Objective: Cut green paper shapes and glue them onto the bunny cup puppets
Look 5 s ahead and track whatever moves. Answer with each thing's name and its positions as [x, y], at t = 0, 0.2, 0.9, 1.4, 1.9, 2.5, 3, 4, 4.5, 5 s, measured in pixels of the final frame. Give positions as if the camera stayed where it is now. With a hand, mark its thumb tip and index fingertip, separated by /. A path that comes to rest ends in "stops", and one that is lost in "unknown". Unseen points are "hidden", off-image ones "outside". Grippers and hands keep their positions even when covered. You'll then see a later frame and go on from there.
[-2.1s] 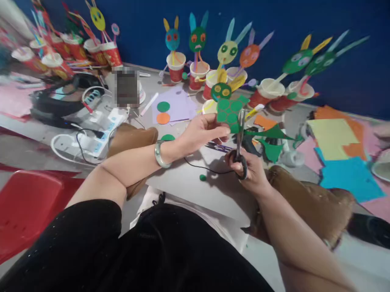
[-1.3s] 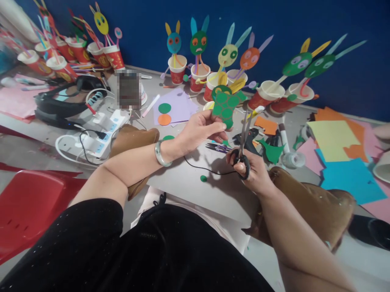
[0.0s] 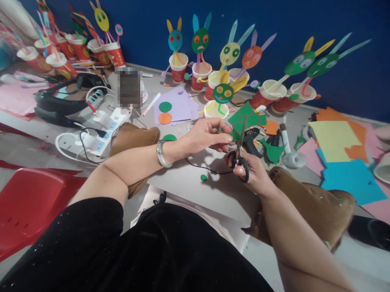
green paper sheet with traced circles: [245, 120] [246, 121] [249, 122] [249, 122] [250, 123] [251, 124] [252, 125] [255, 131] [256, 135] [255, 137]
left hand: [243, 139]/[226, 132] [243, 139]/[226, 132] [235, 136]/[227, 130] [246, 140]/[228, 140] [245, 140]/[227, 140] [244, 141]/[225, 140] [244, 140]/[222, 140] [245, 137]/[218, 135] [246, 135]/[221, 134] [245, 135]/[223, 132]
right hand: [233, 170]/[231, 167] [233, 169]/[232, 168] [232, 170]/[235, 169] [233, 171]/[236, 170] [233, 172]/[237, 170] [235, 172]/[238, 171] stops

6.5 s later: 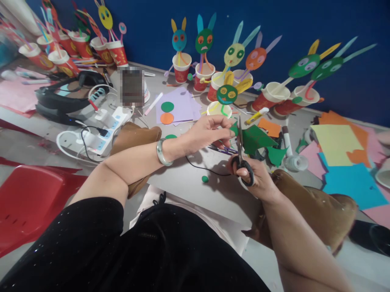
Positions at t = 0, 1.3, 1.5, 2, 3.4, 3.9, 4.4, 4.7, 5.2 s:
black-handled scissors: [240, 152] [285, 145] [277, 147] [240, 150] stops
green paper sheet with traced circles: [255, 140] [230, 155] [213, 166] stops
small green paper oval: hidden hidden [226, 146] [235, 125] [237, 138] stops
left hand: [243, 132]/[224, 132] [222, 147]/[220, 146] [219, 150]/[218, 148] [243, 127]/[224, 130] [241, 140]/[227, 140] [247, 140]/[226, 140] [249, 141]/[227, 139] [245, 143]/[227, 139] [251, 148]/[227, 143]
right hand: [238, 171]/[239, 176] [274, 160]/[258, 166] [266, 158]/[254, 164] [237, 168]/[233, 168] [239, 172]/[235, 171] stops

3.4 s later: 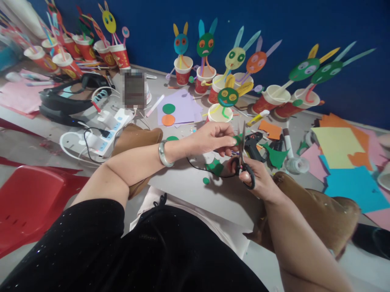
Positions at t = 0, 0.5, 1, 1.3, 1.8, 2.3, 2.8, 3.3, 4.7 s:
left hand: [242, 142]/[229, 142] [249, 143]/[228, 142] [250, 143]/[228, 141] [246, 146]/[228, 141] [252, 150]/[229, 145] [247, 147]/[225, 141] [244, 146]/[224, 140] [242, 143]/[226, 140] [238, 139]/[224, 136]

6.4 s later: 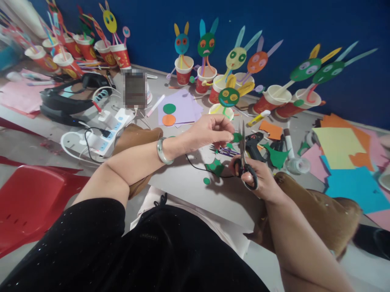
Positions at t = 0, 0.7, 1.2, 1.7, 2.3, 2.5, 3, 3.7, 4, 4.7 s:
black-handled scissors: [243, 155] [248, 151] [267, 145] [255, 143] [262, 142] [263, 141] [261, 142] stops
small green paper oval: [236, 137] [236, 136] [230, 134] [218, 177] hidden hidden hidden hidden hidden hidden
left hand: [238, 137]/[229, 132] [236, 136]/[230, 131] [230, 131]/[227, 132] [216, 174]/[216, 174] [203, 176]/[208, 178] [202, 176]/[207, 178] [201, 176]/[206, 180] [206, 174]/[205, 181] [206, 176]/[206, 182] [201, 177]/[204, 185]
right hand: [242, 176]/[238, 176] [245, 170]/[242, 173] [258, 156]/[249, 162] [235, 148]/[245, 158] [243, 148]/[246, 159] [242, 148]/[246, 158] [243, 148]/[244, 157] stops

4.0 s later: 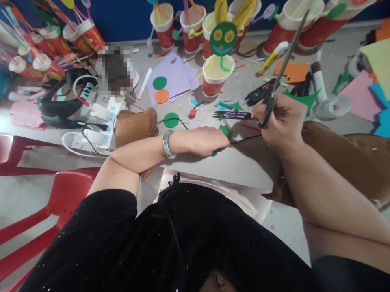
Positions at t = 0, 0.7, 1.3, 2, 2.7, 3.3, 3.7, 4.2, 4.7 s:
black-handled scissors: [274, 89] [273, 90] [271, 97] [269, 98] [268, 99] [268, 98] [266, 97] stops
small green paper circle: [214, 153] [213, 155] [244, 120] [244, 118] stops
left hand: [214, 147]/[215, 153] [209, 150]/[212, 157] [243, 124]/[230, 115] [240, 102]/[241, 115] [253, 113]/[238, 121] [243, 107]/[237, 117] [252, 118]/[239, 117] [240, 117]/[237, 116] [241, 115]/[238, 116]
right hand: [254, 104]/[254, 116] [253, 105]/[252, 117] [244, 117]/[245, 116] [239, 119]/[249, 118] [239, 120]/[248, 117] [239, 117]/[247, 116] [236, 118]/[248, 118] [234, 120]/[248, 122] [235, 119]/[250, 122]

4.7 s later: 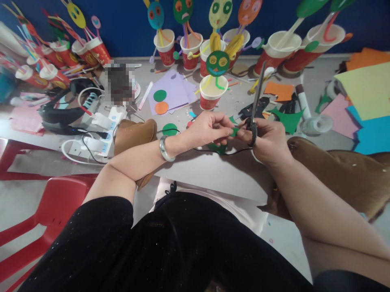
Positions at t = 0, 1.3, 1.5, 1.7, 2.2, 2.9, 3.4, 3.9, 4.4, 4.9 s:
black-handled scissors: [253, 116] [256, 116] [256, 115] [255, 115] [256, 116] [254, 114] [222, 156] [216, 161] [248, 126] [240, 129]
small green paper oval: [235, 131] [235, 130] [235, 129] [234, 130] [236, 130] [235, 129] [228, 114] [225, 106] [226, 105] [228, 108]
small green paper circle: [235, 131] [235, 130] [235, 129] [235, 130] [237, 130] [236, 129] [219, 166] [213, 159] stops
left hand: [234, 129]/[231, 130] [231, 119]/[232, 133] [234, 124]/[233, 127] [236, 124]/[233, 129] [238, 130]/[235, 128] [239, 127]/[231, 126] [227, 110]/[223, 113] [226, 108]/[220, 106] [227, 102]/[220, 106] [231, 104]/[220, 107]
right hand: [229, 133]/[242, 136] [230, 130]/[240, 131] [231, 129]/[241, 131] [231, 130]/[241, 132] [231, 131]/[240, 133] [229, 130]/[241, 131] [218, 167]/[234, 164] [218, 161]/[229, 159] [228, 144]/[246, 142] [237, 143]/[243, 146]

